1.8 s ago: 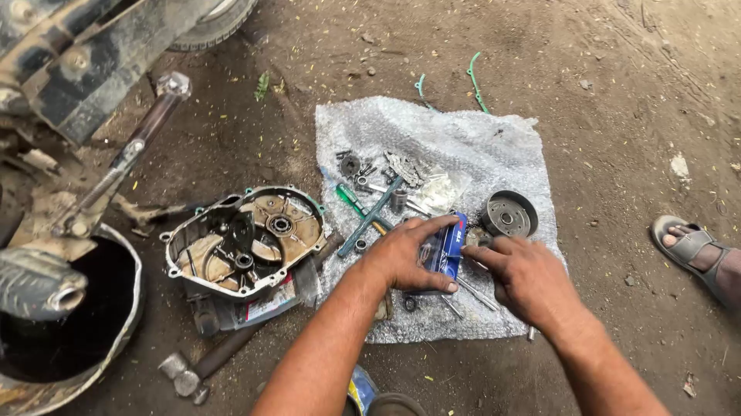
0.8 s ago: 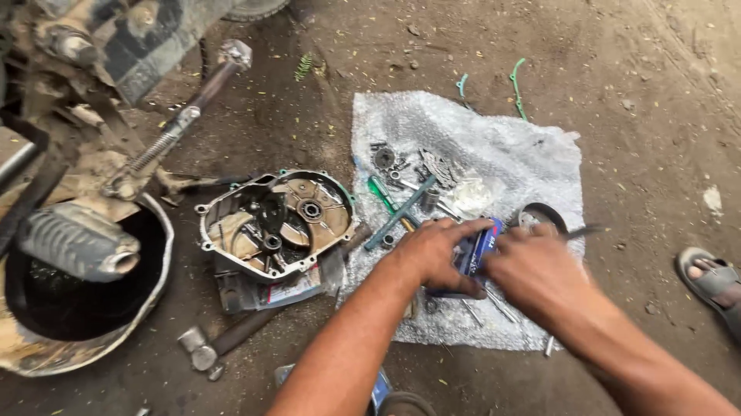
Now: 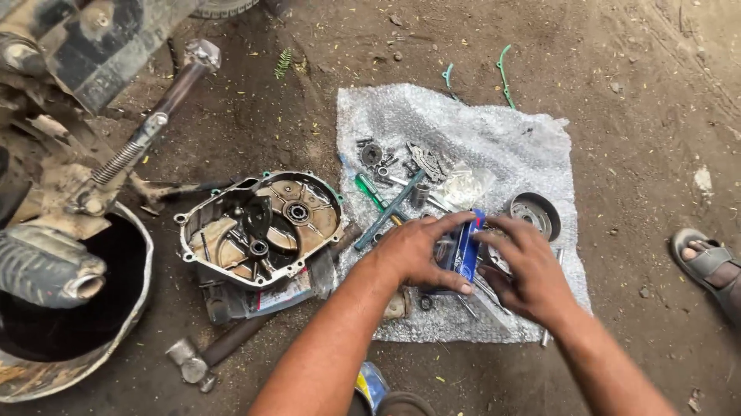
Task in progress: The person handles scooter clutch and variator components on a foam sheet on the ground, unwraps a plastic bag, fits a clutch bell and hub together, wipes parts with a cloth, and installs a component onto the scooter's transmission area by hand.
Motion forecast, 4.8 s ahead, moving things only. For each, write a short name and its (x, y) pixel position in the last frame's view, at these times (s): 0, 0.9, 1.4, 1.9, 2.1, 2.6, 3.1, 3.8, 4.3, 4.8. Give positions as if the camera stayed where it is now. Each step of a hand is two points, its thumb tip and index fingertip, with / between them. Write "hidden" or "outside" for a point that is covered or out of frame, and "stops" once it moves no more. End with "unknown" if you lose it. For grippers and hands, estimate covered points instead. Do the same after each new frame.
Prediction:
blue cardboard parts box: (461, 252) (473, 248) (475, 258) (480, 255) (479, 253) (465, 256) (483, 243) (438, 250) (421, 289) (441, 310)
left hand: (464, 300)/(473, 215) (461, 297)/(484, 199) (459, 296)/(480, 198) (463, 298)/(492, 204) (465, 293)/(492, 200) (458, 296)/(486, 196) (453, 299)/(483, 198) (423, 247)/(390, 206) (395, 283)/(424, 226) (313, 290)/(413, 207)
right hand: (482, 260)/(488, 221) (491, 256)/(476, 233) (492, 255)/(479, 243) (496, 275)/(489, 260) (492, 259)/(487, 256) (486, 242)/(484, 236) (505, 276)/(511, 257) (461, 308)/(489, 252) outside/(505, 188) (475, 287)/(503, 177)

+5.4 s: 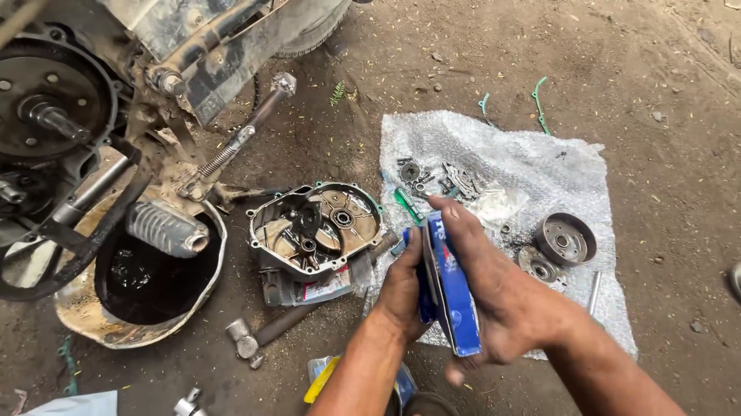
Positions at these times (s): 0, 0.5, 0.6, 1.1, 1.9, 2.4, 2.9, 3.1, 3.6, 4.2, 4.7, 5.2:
blue cardboard parts box: (449, 283) (550, 149) (515, 146) (460, 176) stops
clear plastic bag: hidden (427, 267) (429, 266) (440, 257) (510, 238) (464, 257) (500, 252) (492, 260) (440, 242) (444, 235) (368, 241) (401, 250)
clutch shoe hub assembly: hidden (433, 269) (434, 268) (446, 262) (519, 230) (494, 234) (517, 249) (486, 274) (463, 256) (498, 238) (382, 286) (406, 280)
left hand: (409, 228)/(457, 233) (414, 249)/(402, 231) (411, 251)/(409, 234) (405, 235)/(416, 228) (496, 299)/(483, 292) (443, 244)/(427, 222) (387, 209)/(384, 204) (498, 286)/(462, 243) (389, 229)/(394, 235) (359, 245)/(384, 242) (318, 266)/(386, 251) (380, 261)/(397, 246)
right hand: (457, 393)/(450, 206) (568, 188)/(640, 98) (535, 177)/(592, 123) (469, 245)/(449, 245) (553, 227)/(542, 202) (522, 240)/(512, 220) (545, 245)/(521, 230) (511, 254)/(476, 231) (502, 241)/(475, 228) (538, 237)/(509, 217) (415, 333)/(424, 290) (444, 266)/(450, 269)

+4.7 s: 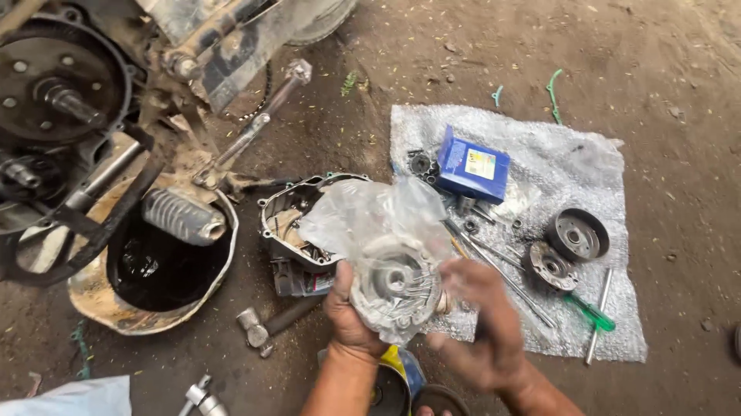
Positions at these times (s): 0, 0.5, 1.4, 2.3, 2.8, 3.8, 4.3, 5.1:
clear plastic bag: (382, 237) (416, 247) (394, 276) (428, 267) (435, 268) (246, 377) outside outside
clutch shoe hub assembly: (396, 282) (419, 277) (404, 271) (422, 278) (458, 292) (500, 260) (493, 272) (473, 298)
gray metal clutch bell: (391, 394) (391, 394) (391, 394) (391, 394) (391, 394) (391, 394) (370, 414) outside
left hand: (334, 260)/(401, 247) (395, 257)/(411, 243) (364, 258)/(405, 236) (378, 245)/(398, 243) (369, 235)/(382, 242) (293, 396)/(291, 383) outside/(359, 386) (348, 395)/(360, 368)
right hand: (429, 329)/(440, 286) (458, 264)/(465, 267) (432, 308)/(450, 258) (446, 304)/(439, 278) (476, 285)/(456, 259) (536, 257)/(514, 240) (530, 264)/(505, 250) (507, 280)/(478, 273)

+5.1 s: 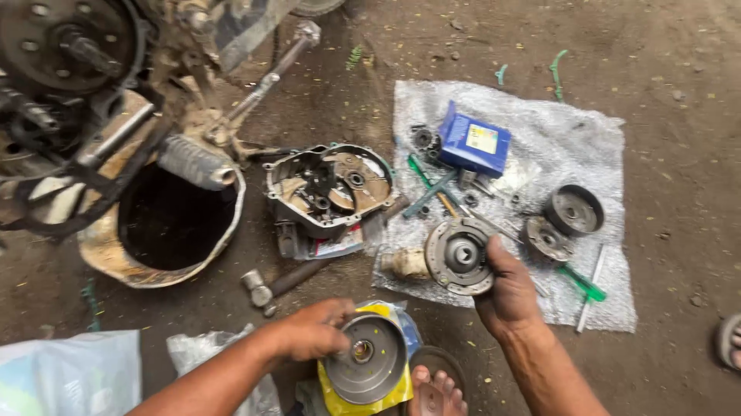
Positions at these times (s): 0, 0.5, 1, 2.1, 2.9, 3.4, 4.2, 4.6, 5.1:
clutch shoe hub assembly: (462, 255) (502, 266) (470, 237) (464, 236) (469, 236) (467, 236) (494, 242) (470, 241) (383, 273)
gray metal clutch bell: (364, 355) (350, 270) (365, 248) (363, 257) (362, 258) (357, 259) (368, 266) (377, 268) (369, 272)
left hand: (343, 346)/(354, 324) (330, 255)/(359, 240) (312, 223)/(374, 219) (332, 231)/(371, 232) (332, 231)/(369, 232) (327, 230)/(367, 231) (346, 235)/(381, 238) (360, 241)/(383, 238) (335, 242)/(382, 246)
right hand: (495, 236)/(468, 231) (527, 255)/(510, 254) (482, 240)/(500, 231) (465, 241)/(470, 239) (456, 267)/(477, 206) (461, 269)/(459, 210) (526, 224)/(494, 207) (491, 258)/(468, 205) (386, 256)/(377, 244)

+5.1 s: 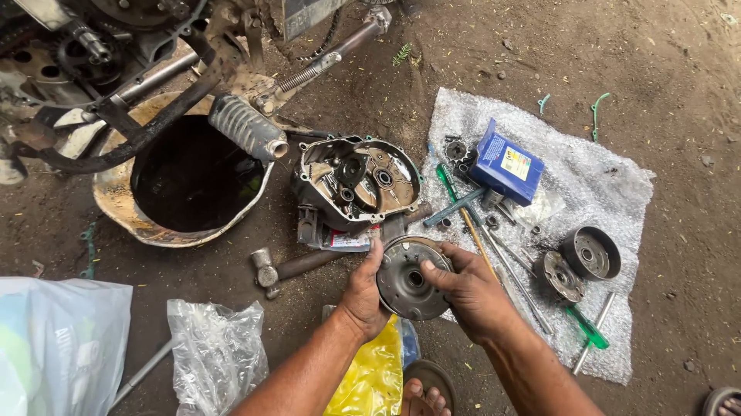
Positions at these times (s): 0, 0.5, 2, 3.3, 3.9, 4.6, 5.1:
clutch shoe hub assembly: (415, 278) (424, 274) (441, 356) (436, 351) (467, 304) (417, 290) (422, 292)
gray metal clutch bell: (411, 275) (416, 266) (402, 265) (402, 263) (408, 272) (413, 287) (417, 290)
left hand: (371, 237)/(415, 251) (373, 229)/(423, 243) (403, 264)/(395, 236) (403, 260)/(387, 234) (361, 231)/(376, 238) (364, 249)/(401, 255) (389, 248)/(415, 256)
right hand: (423, 263)/(412, 248) (443, 257)/(442, 235) (445, 319)/(433, 268) (441, 315)/(436, 270) (488, 265)/(470, 258) (418, 265)/(416, 254) (435, 260)/(421, 249)

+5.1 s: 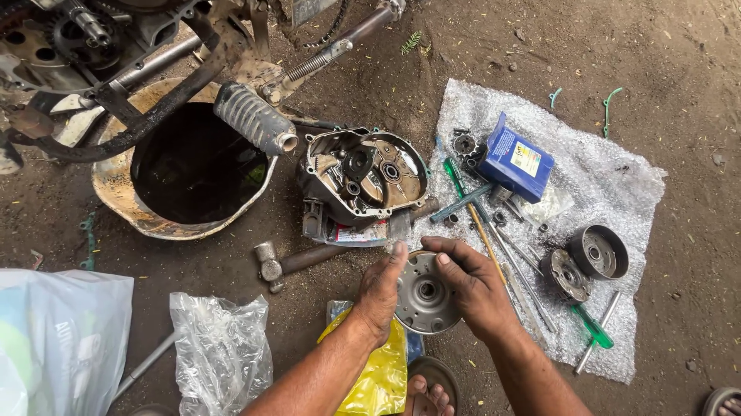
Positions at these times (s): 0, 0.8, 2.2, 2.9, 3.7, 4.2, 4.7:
clutch shoe hub assembly: (426, 290) (420, 277) (439, 271) hidden hidden hidden (515, 265)
gray metal clutch bell: (421, 288) (415, 268) (434, 272) (476, 265) (500, 258) (508, 261) (508, 210)
left hand: (393, 245)/(419, 253) (371, 246)/(420, 250) (398, 237)/(444, 238) (510, 314)/(469, 222) (530, 305)/(502, 211) (536, 308)/(524, 220) (518, 211)/(523, 175)
right hand: (440, 258)/(426, 246) (436, 261)/(434, 237) (432, 295)/(436, 235) (527, 267)/(476, 235) (543, 258)/(501, 227) (544, 258)/(510, 231) (579, 258)/(521, 216)

